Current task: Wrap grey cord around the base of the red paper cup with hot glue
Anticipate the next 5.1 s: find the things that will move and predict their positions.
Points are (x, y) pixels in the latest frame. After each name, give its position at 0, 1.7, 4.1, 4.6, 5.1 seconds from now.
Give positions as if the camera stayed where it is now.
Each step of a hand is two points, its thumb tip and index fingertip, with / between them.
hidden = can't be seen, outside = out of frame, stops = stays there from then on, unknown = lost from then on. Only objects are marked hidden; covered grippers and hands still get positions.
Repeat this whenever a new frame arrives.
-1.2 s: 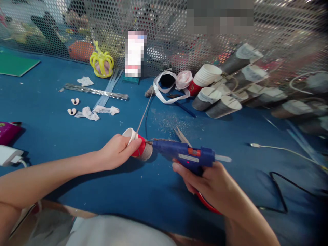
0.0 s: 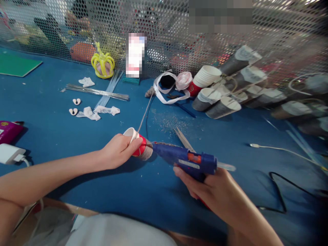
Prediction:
blue hot glue gun: (187, 160) (183, 163) hidden (182, 166) hidden
left hand: (142, 138)/(130, 154) (142, 135)/(132, 153) (142, 133)/(141, 151) (143, 134)/(138, 152) (141, 140)/(129, 157)
right hand: (175, 167)/(197, 195) (176, 167)/(175, 176) unknown

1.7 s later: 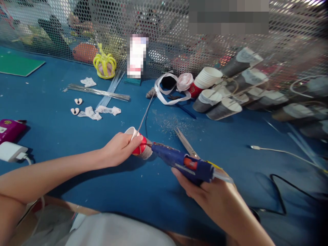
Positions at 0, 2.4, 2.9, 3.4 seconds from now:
left hand: (143, 136)/(132, 153) (143, 133)/(142, 151) (143, 134)/(139, 152) (142, 140)/(130, 156)

